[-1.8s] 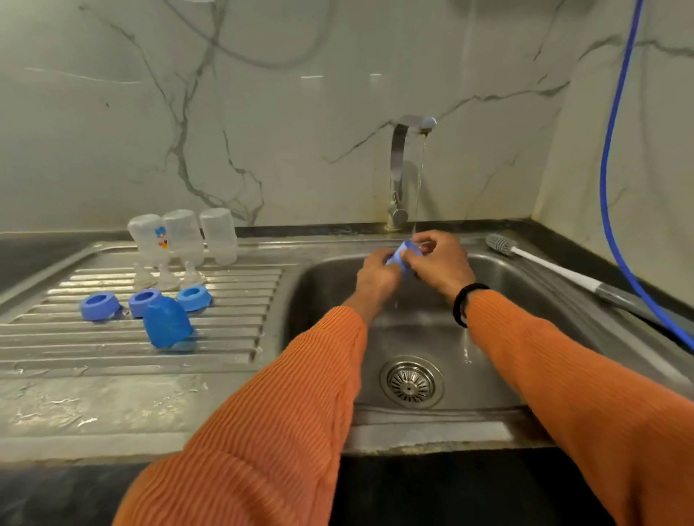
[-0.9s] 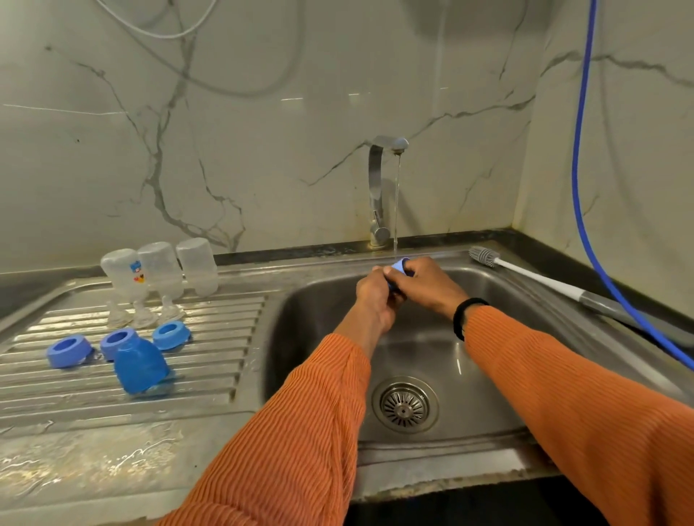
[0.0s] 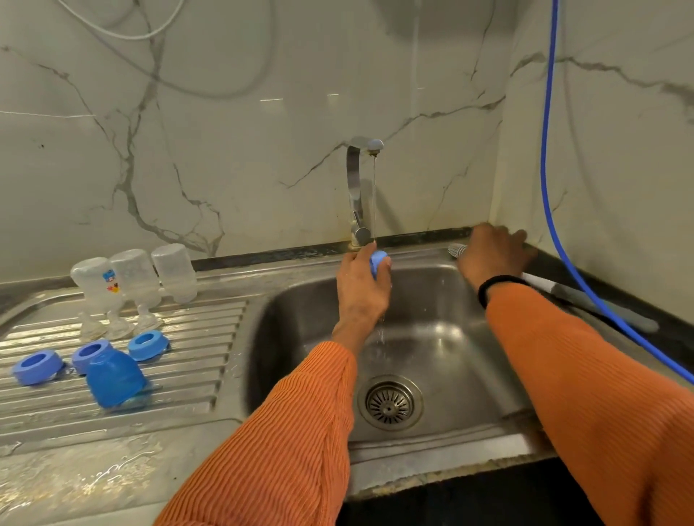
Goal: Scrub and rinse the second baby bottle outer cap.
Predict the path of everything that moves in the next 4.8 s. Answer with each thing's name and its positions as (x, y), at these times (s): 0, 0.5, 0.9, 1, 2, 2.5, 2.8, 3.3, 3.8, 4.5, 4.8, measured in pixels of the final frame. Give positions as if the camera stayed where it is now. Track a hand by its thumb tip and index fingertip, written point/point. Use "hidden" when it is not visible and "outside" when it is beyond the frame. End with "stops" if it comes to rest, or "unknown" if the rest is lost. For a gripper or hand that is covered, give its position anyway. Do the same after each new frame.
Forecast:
blue baby bottle outer cap: (378, 261) (370, 264) (330, 295) (339, 286) (337, 274) (336, 274) (324, 271) (307, 275) (338, 270) (338, 267) (345, 268)
grey and white bottle brush: (551, 286) (540, 279) (474, 303) (459, 309) (449, 276) (444, 295) (442, 285) (447, 281) (428, 298) (418, 304) (421, 305)
left hand: (387, 259)/(371, 244) (373, 251)/(357, 252) (321, 289)/(325, 291) (337, 281)/(337, 286) (336, 259)/(329, 274) (330, 260)/(330, 274) (318, 259)/(318, 275) (304, 260)/(301, 276) (342, 265)/(328, 273) (336, 262)/(345, 273) (352, 268)/(351, 277)
right hand: (470, 259)/(480, 247) (499, 262)/(503, 256) (405, 295)/(403, 299) (394, 295)/(389, 295) (384, 272)/(384, 268) (378, 285)/(378, 285) (379, 274)/(384, 275) (381, 272)/(387, 271) (379, 269)/(378, 274) (377, 275)/(374, 285) (385, 275)/(379, 286)

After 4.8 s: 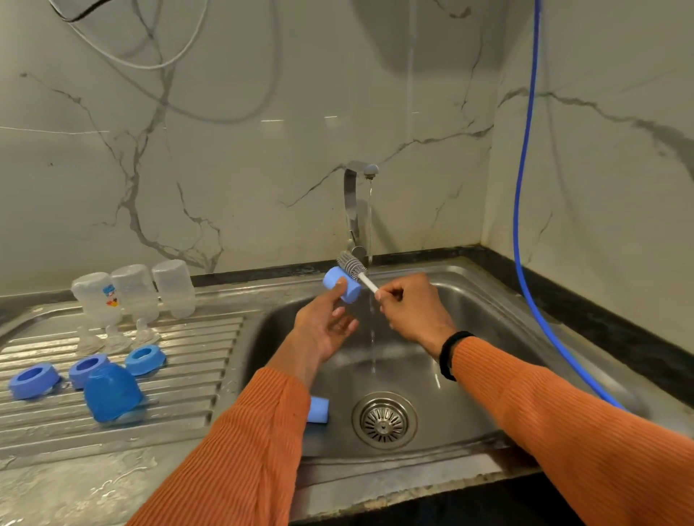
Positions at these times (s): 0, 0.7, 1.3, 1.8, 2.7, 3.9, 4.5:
blue baby bottle outer cap: (342, 285) (346, 291) (345, 277) (363, 285) (375, 294) (373, 305) (319, 316)
grey and white bottle brush: (414, 322) (417, 317) (430, 315) (552, 293) (573, 296) stops
left hand: (348, 285)/(347, 294) (353, 283)/(345, 291) (344, 276)/(343, 289) (368, 273)/(372, 289) (371, 281)/(392, 297) (370, 300)/(372, 305) (306, 326)/(312, 296)
right hand: (380, 292)/(374, 303) (388, 290)/(381, 304) (405, 287)/(402, 292) (518, 273)/(519, 266) (462, 276)/(464, 268) (364, 321)/(364, 296) (317, 345)/(328, 325)

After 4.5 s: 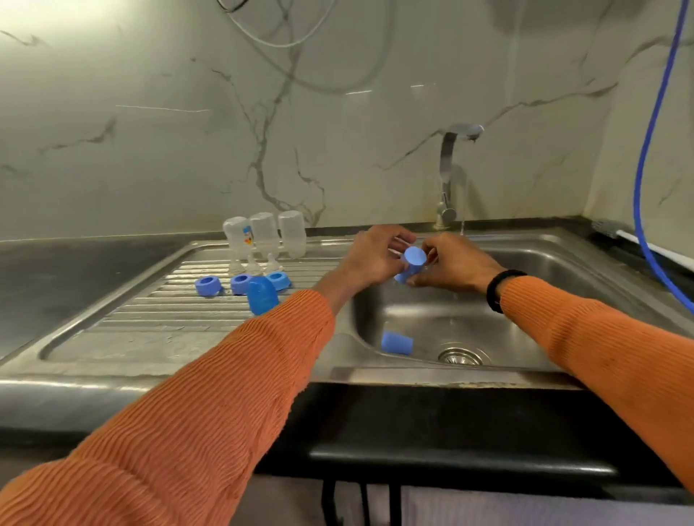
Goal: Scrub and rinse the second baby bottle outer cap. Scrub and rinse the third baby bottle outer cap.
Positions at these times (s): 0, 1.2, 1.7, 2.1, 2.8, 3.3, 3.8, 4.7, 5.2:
blue baby bottle outer cap: (411, 262) (184, 293) stops
blue baby bottle outer cap: (397, 343) (397, 343) (397, 343) (397, 343) (449, 267) (462, 223) (454, 239) (463, 252) (431, 251)
grey and white bottle brush: (672, 256) (672, 256) (672, 256) (672, 256) (672, 256) (672, 256) (672, 256) (672, 256) (634, 245)
left hand: (402, 267)/(408, 243) (170, 286)/(166, 275) (279, 241)/(280, 231) (419, 251)/(422, 252) (414, 254)/(409, 249) (426, 257)/(423, 251) (433, 259)/(424, 252) (474, 258)/(457, 245) (431, 241)/(432, 251)
right hand: (410, 284)/(420, 270) (193, 277)/(182, 271) (337, 244)/(337, 245) (404, 339)/(406, 322) (449, 265)/(453, 270) (453, 236)/(473, 213) (449, 245)/(465, 235) (594, 219)/(603, 209) (595, 234)/(590, 230)

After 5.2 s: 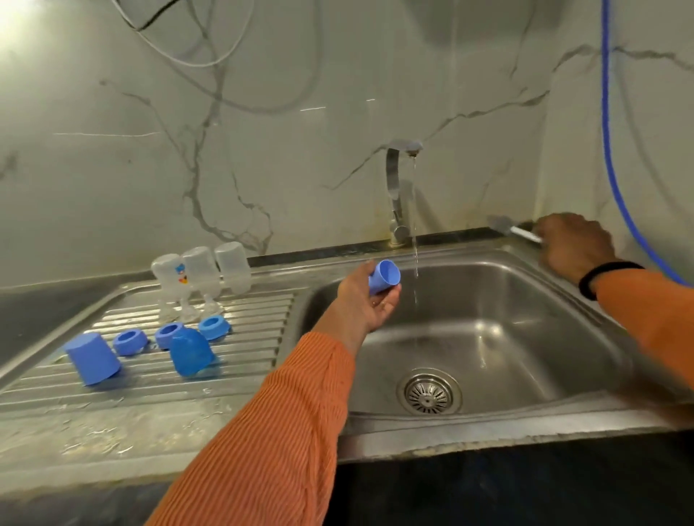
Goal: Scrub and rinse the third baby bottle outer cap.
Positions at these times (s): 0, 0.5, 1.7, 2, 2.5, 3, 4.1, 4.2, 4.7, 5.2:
blue baby bottle outer cap: (384, 277) (365, 282) (381, 278) (363, 265) (383, 274) (377, 274) (356, 267) (365, 268) (363, 273) (396, 264)
grey and white bottle brush: (586, 258) (484, 302) (492, 295) (475, 305) (467, 302) (462, 300) (455, 311) (456, 310) (455, 306) (472, 301)
left hand: (383, 265)/(386, 276) (365, 270)/(364, 283) (383, 264)/(376, 277) (370, 260)/(354, 263) (391, 273)/(372, 268) (381, 266)/(374, 275) (367, 257)/(361, 264) (372, 258)/(367, 266) (370, 263)/(365, 272) (402, 265)/(387, 254)
right hand: (547, 244)/(541, 240) (431, 294)/(420, 288) (430, 286)/(421, 281) (426, 284)/(418, 284) (430, 277)/(424, 275) (424, 277)/(417, 273) (421, 283)/(415, 284) (423, 279)/(418, 282) (420, 282)/(414, 282) (437, 281)/(434, 288)

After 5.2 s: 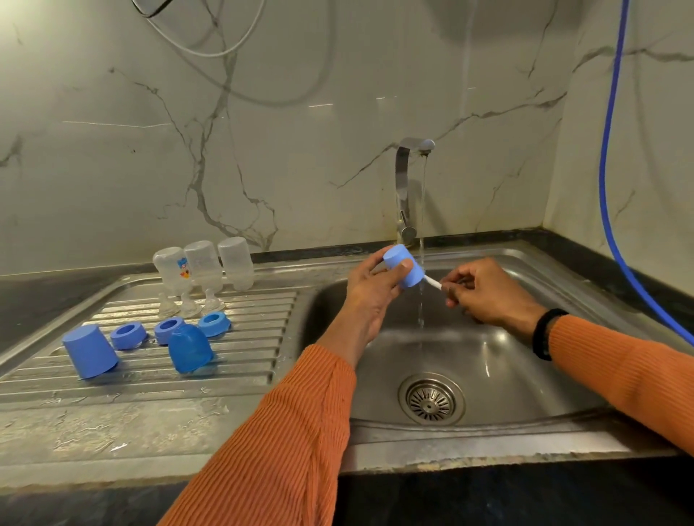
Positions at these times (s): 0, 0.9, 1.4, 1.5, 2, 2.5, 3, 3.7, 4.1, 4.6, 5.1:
blue baby bottle outer cap: (403, 266) (390, 273) (378, 277) (388, 281) (414, 277) (421, 273) (427, 274) (426, 269) (420, 259) (429, 260) (436, 261)
grey and white bottle brush: (483, 308) (487, 308) (559, 270) (591, 261) (659, 283) (651, 285) stops
left hand: (409, 267)/(394, 256) (391, 266)/(387, 274) (383, 270)/(367, 272) (393, 276)/(376, 269) (407, 269)/(417, 279) (417, 260)/(427, 274) (422, 263)/(433, 276) (421, 262)/(421, 276) (420, 257)/(407, 242) (402, 250)/(407, 259) (405, 249)/(407, 249)
right hand: (445, 285)/(442, 292) (438, 290)/(429, 291) (501, 266)/(485, 254) (526, 263)/(509, 250) (595, 262)/(587, 255) (520, 259)/(516, 258) (445, 271)/(441, 270) (413, 257)/(408, 282) (422, 276)/(437, 277) (419, 279)/(430, 258) (426, 272)/(444, 276)

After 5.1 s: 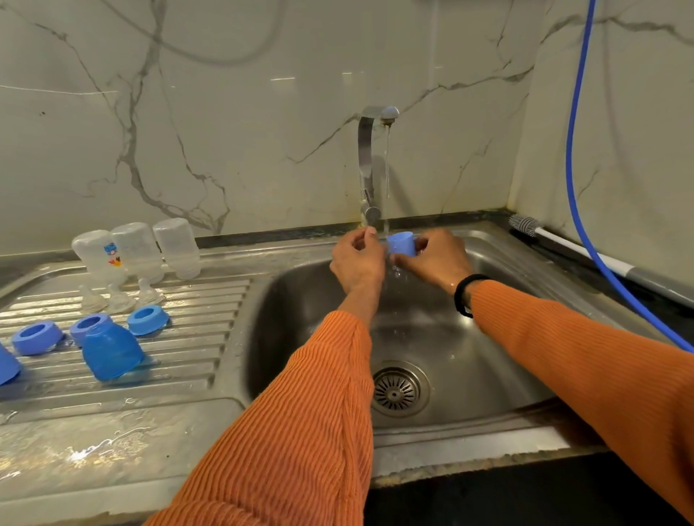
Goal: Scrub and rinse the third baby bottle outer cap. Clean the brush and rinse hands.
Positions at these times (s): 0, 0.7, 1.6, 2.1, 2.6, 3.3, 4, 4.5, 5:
blue baby bottle outer cap: (401, 244) (390, 285) (147, 268) (26, 369) stops
grey and white bottle brush: (621, 267) (621, 267) hidden hidden hidden (606, 259) (490, 232) (360, 250) (365, 253)
left hand: (369, 231)/(371, 231) (341, 243)/(355, 255) (128, 257)/(130, 233) outside outside/(28, 300) (378, 272)/(382, 267) (346, 231)/(354, 236) (358, 254)/(358, 241) (380, 259)/(372, 249)
right hand: (391, 255)/(410, 259) (383, 298)/(397, 292) (115, 280)/(153, 245) outside/(24, 344) (40, 324)/(60, 299) (533, 228)/(539, 219) (443, 214)/(435, 210) (381, 227)/(386, 218) (387, 207)/(390, 204)

